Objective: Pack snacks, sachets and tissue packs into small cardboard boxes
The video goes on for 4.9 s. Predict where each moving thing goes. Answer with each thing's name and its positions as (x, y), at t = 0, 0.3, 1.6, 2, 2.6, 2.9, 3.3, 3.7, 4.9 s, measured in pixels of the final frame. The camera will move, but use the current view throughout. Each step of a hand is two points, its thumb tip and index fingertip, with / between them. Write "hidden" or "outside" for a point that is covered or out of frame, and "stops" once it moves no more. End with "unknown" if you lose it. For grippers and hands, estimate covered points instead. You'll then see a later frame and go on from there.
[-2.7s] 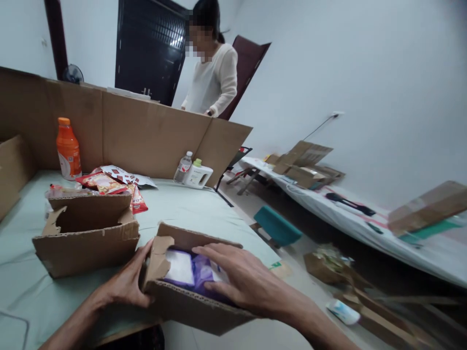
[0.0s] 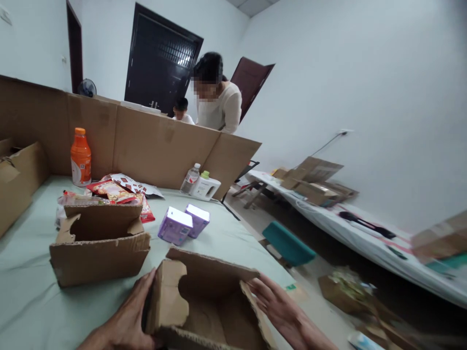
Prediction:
open cardboard box with torn flaps: (207, 303) (218, 321) hidden (237, 236) stops
small taped cardboard box: (101, 245) (101, 245) (101, 245) (101, 245) (101, 242) (103, 261) (111, 266) (111, 263) (89, 255)
left hand: (162, 340)/(157, 264) (162, 337)/(153, 262) (41, 276)/(45, 260) (35, 275)/(40, 258) (66, 266)/(54, 236) (58, 293)/(54, 257) (44, 287)/(47, 249) (78, 282)/(92, 259) (32, 290)/(51, 285)
right hand: (291, 308)/(244, 264) outside/(257, 273) unknown

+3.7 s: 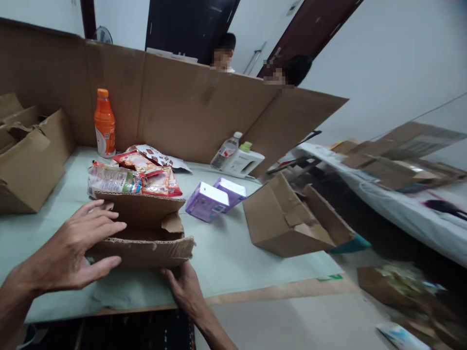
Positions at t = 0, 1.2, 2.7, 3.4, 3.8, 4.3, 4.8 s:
small taped cardboard box: (144, 235) (124, 227) (128, 249) (126, 261) (141, 263) (146, 273) (147, 262)
clear snack bag with red and green print: (115, 181) (115, 181) (115, 181) (111, 188) (161, 92) (143, 252) (138, 250)
left hand: (114, 250)/(125, 229) (73, 251)/(89, 249) (70, 271)/(90, 273) (57, 277)/(84, 267) (79, 268)/(98, 259) (91, 264)/(105, 257) (92, 264)/(104, 256)
right hand: (164, 265)/(165, 254) (150, 223)/(154, 228) (194, 226)/(190, 230) (129, 185)/(127, 187) (179, 148)/(173, 153) (184, 246)/(171, 252) (168, 248)/(160, 253)

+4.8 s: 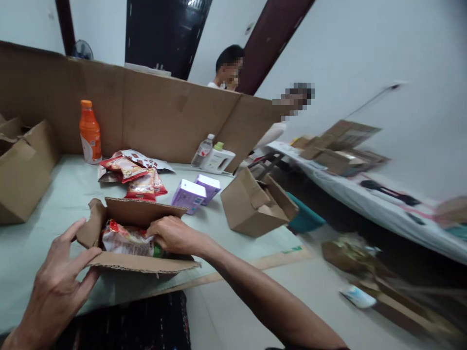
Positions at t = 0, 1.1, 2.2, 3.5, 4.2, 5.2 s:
open cardboard box with torn flaps: (255, 204) (255, 204) (255, 204) (255, 204) (255, 204) (111, 196)
small taped cardboard box: (139, 241) (150, 239) (149, 241) (127, 245) hidden (151, 255)
clear snack bag with red and green print: (131, 240) (154, 230) (154, 230) hidden hidden hidden
left hand: (91, 257)/(102, 248) (110, 250)/(113, 222) (108, 240)/(103, 216) (88, 287)/(99, 245) unknown
right hand: (159, 239)/(152, 245) (172, 224)/(166, 221) (185, 244)/(184, 238) (162, 252)/(145, 229) (250, 212)/(267, 194) unknown

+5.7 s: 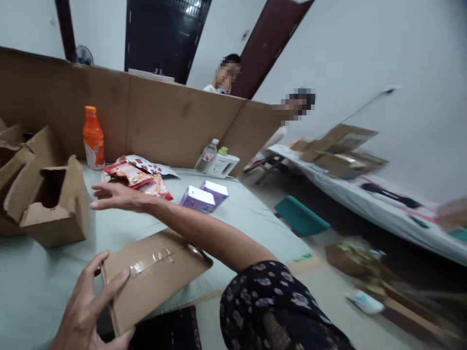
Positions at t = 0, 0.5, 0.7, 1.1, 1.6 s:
small taped cardboard box: (153, 277) (173, 268) (190, 263) (290, 231) (242, 180)
left hand: (116, 310)/(124, 272) (139, 285)/(153, 253) (160, 278)/(173, 246) (173, 255)/(178, 232) (163, 262)/(171, 244)
right hand: (87, 206)/(89, 192) (206, 310)/(177, 248) (221, 298)/(194, 245) (303, 235)/(313, 215) (243, 172)/(254, 168)

